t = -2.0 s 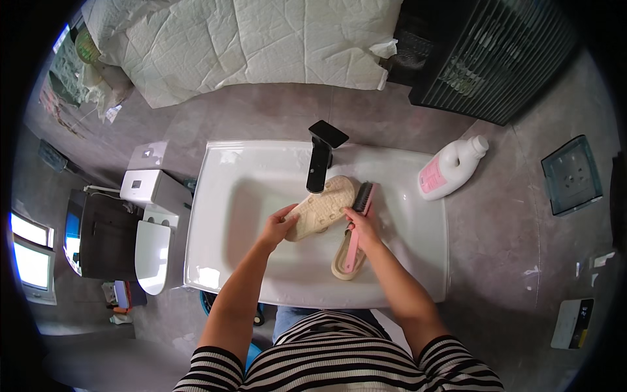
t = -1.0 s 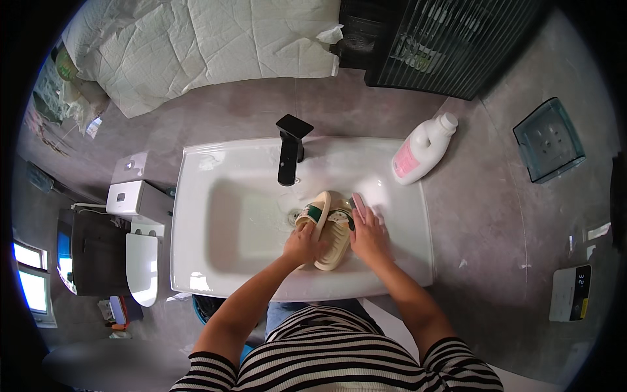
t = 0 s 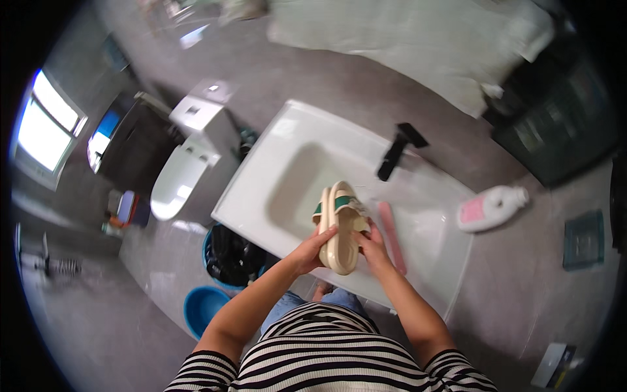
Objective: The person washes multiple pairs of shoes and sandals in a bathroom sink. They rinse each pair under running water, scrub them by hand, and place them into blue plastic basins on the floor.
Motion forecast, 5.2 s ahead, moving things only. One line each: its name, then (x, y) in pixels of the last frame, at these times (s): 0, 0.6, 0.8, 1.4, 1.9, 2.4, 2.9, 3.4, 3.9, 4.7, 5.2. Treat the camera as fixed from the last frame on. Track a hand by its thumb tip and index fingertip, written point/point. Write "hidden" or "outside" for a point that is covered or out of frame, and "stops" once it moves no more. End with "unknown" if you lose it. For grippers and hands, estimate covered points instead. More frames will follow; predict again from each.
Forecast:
cream slide sandal with green strap: (324, 223) (202, 294) (215, 319) (225, 321) stops
cream slide sandal with green strap: (344, 227) (201, 281) (212, 307) (216, 302) stops
black clog with cartoon charm: hidden (221, 242) (221, 242) (221, 242) (221, 242) (221, 242) (221, 242) (221, 242) (221, 242) (216, 242) (152, 199)
black clog with cartoon charm: hidden (251, 236) (251, 236) (251, 236) (251, 236) (251, 236) (251, 236) (251, 236) (251, 236) (248, 234) (201, 202)
left hand: (334, 226)/(335, 221) (190, 295)/(191, 288) (200, 316)/(205, 313) (232, 326)/(226, 329) (220, 277)/(213, 268) (338, 229)/(345, 217) (343, 229)/(348, 217) (224, 224)/(225, 210) (222, 273)/(215, 269) (224, 254)/(217, 253) (174, 232)/(156, 213)
right hand: (353, 232)/(362, 217) (200, 282)/(200, 268) (206, 307)/(210, 295) (234, 317)/(230, 302) (218, 277)/(214, 262) (357, 239)/(360, 220) (358, 229)/(354, 211) (249, 219)/(239, 204) (225, 255)/(227, 241) (249, 246)/(259, 228) (208, 232)/(217, 199)

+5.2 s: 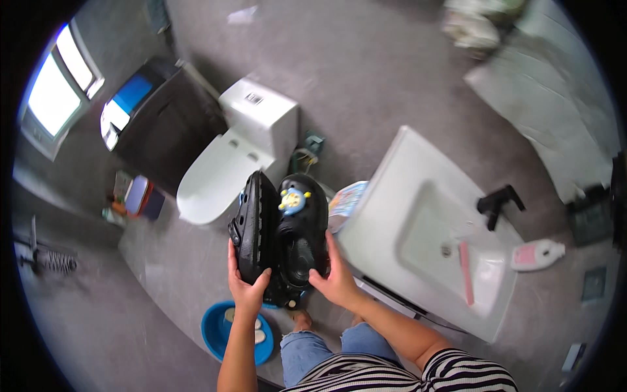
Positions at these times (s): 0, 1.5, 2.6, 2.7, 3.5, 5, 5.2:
pink scrub brush: (466, 272) (466, 272) (468, 267) (469, 270) (477, 270) (489, 286) (489, 286)
black clog with cartoon charm: (254, 227) (462, 253) stops
black clog with cartoon charm: (301, 229) (447, 261) (436, 264) (436, 264) (438, 264) (464, 241) (460, 233)
left hand: (270, 270)/(233, 238) (445, 265)/(433, 262) (440, 264)/(431, 252) (440, 264)/(430, 253) (442, 260)/(432, 256) (451, 249)/(447, 222) (454, 243)/(443, 225)
right hand: (314, 270)/(331, 231) (457, 278)/(466, 262) (459, 279)/(461, 266) (461, 279)/(461, 267) (463, 281)/(464, 270) (475, 255)/(466, 246) (472, 249)/(463, 240)

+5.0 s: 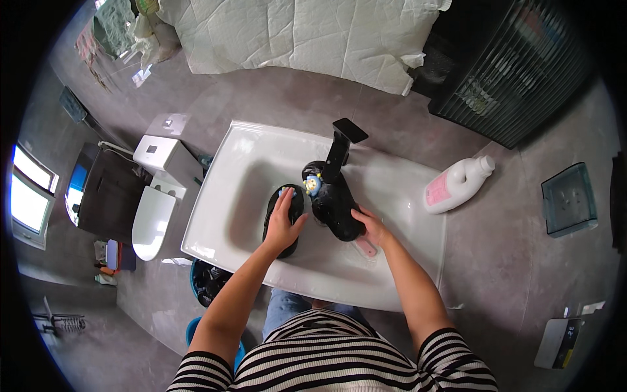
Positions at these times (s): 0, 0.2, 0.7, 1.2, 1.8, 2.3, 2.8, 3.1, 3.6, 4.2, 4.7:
black clog with cartoon charm: (283, 220) (283, 220) (283, 220) (283, 220) (283, 220) (283, 220) (283, 220) (283, 220) (315, 213) (307, 200) (324, 204)
black clog with cartoon charm: (332, 201) (324, 193) (337, 205) (327, 202) (338, 214) (341, 215) (358, 212) (359, 214) (378, 216) (384, 215) (391, 215)
left hand: (303, 215)/(288, 190) (315, 207)/(304, 192) (328, 219)/(315, 203) (326, 214)/(315, 207) (316, 211)/(318, 216) (320, 211)/(325, 216) (331, 235)/(332, 207) (272, 214)/(256, 201) (318, 226)/(307, 215) (318, 201)/(320, 201) (329, 209)/(337, 206)
right hand: (351, 211)/(345, 204) (343, 206)/(337, 199) (351, 218)/(352, 200) (340, 207)/(342, 188) (350, 205)/(345, 213) (355, 216)/(348, 212) (358, 242)/(377, 212) (363, 237)/(385, 214) (369, 236)/(391, 218) (377, 232)/(396, 216) (386, 232)/(403, 219)

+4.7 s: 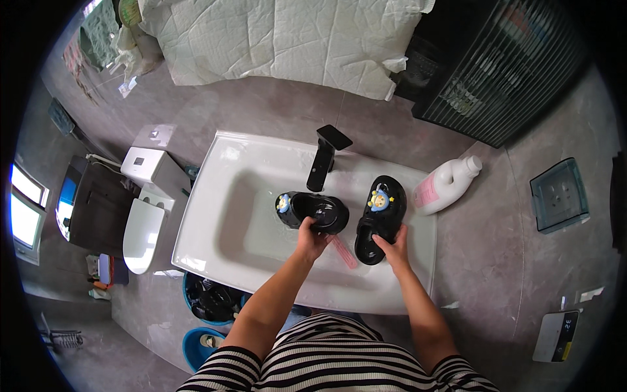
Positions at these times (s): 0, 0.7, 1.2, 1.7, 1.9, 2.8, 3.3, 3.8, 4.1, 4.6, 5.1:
black clog with cartoon charm: (312, 212) (304, 215) (318, 214) (309, 217) (300, 213) (296, 226) (272, 215) (243, 209) (198, 221) (152, 329) (202, 375)
black clog with cartoon charm: (380, 220) (375, 221) (381, 221) (382, 222) (382, 221) (372, 225) (329, 221) (328, 219) (345, 208) (206, 264) (227, 340)
left hand: (318, 215)/(325, 213) (320, 222)/(287, 217) (339, 223)/(298, 211) (323, 219)/(282, 206) (311, 233)/(277, 200) (298, 228)/(289, 201) (281, 229)/(244, 197) (264, 229)/(209, 197) (227, 230)/(170, 213) (152, 329)/(152, 318) (202, 374)/(210, 365)
right hand: (375, 236)/(392, 222) (370, 238)/(388, 222) (377, 238)/(393, 224) (380, 237)/(395, 223) (379, 236)/(395, 222) (368, 238)/(386, 221) (334, 255)/(354, 211) (345, 248)/(344, 223) (358, 241)/(361, 214) (189, 301)/(191, 262) (202, 348)/(206, 334)

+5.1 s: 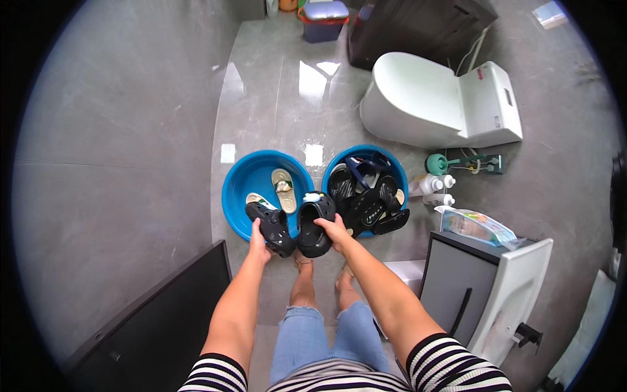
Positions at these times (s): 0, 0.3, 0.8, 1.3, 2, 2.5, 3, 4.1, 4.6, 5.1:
pink scrub brush: (500, 341) (500, 341) (500, 341) (500, 341) (500, 341) (500, 341) (500, 337) outside stops
black clog with cartoon charm: (270, 228) (258, 197) (275, 198) (275, 198) hidden hidden hidden hidden hidden hidden
black clog with cartoon charm: (315, 224) (285, 199) (275, 186) (275, 186) hidden hidden hidden hidden hidden hidden
black slide with strawberry decoration: (364, 211) (364, 211) (361, 213) (354, 210) (491, 275) (477, 285) (482, 292) (484, 293) (482, 291) (478, 289)
black slide with strawberry decoration: (391, 221) (391, 221) (391, 220) (396, 218) (517, 351) (484, 352) (491, 357) (491, 357) (490, 350) (487, 338)
left hand: (260, 214)/(276, 218) (257, 204)/(243, 205) (352, 225)/(343, 207) (358, 212)/(355, 210) (514, 296)/(503, 299) (489, 312)/(490, 284) (482, 320)/(501, 300) (476, 333)/(498, 321) (482, 317)/(503, 306) (471, 319)/(494, 307)
right hand: (317, 218)/(329, 209) (296, 208)/(316, 196) (377, 227)/(392, 231) (388, 220)/(396, 223) (496, 351)/(498, 331) (470, 341)/(483, 336) (475, 346)/(483, 337) (464, 370)/(476, 370) (464, 344)/(483, 340) (460, 335)/(481, 329)

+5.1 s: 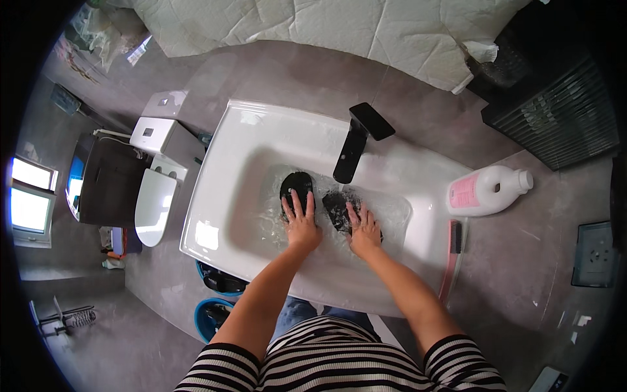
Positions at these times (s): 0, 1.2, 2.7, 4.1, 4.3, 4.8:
black slide with strawberry decoration: (298, 199) (324, 210) (310, 213) (300, 205) (314, 218) (262, 239)
black slide with strawberry decoration: (346, 213) (350, 221) (351, 221) (348, 212) (362, 224) (365, 247)
left hand: (317, 227)/(310, 192) (332, 218)/(311, 194) (317, 220)/(295, 191) (328, 232)/(303, 196) (313, 225)/(300, 203) (250, 238)/(266, 227)
right hand: (349, 234)/(351, 202) (349, 219)/(347, 216) (357, 238)/(356, 209) (339, 240)/(349, 203) (356, 223)/(355, 206) (378, 230)/(373, 208)

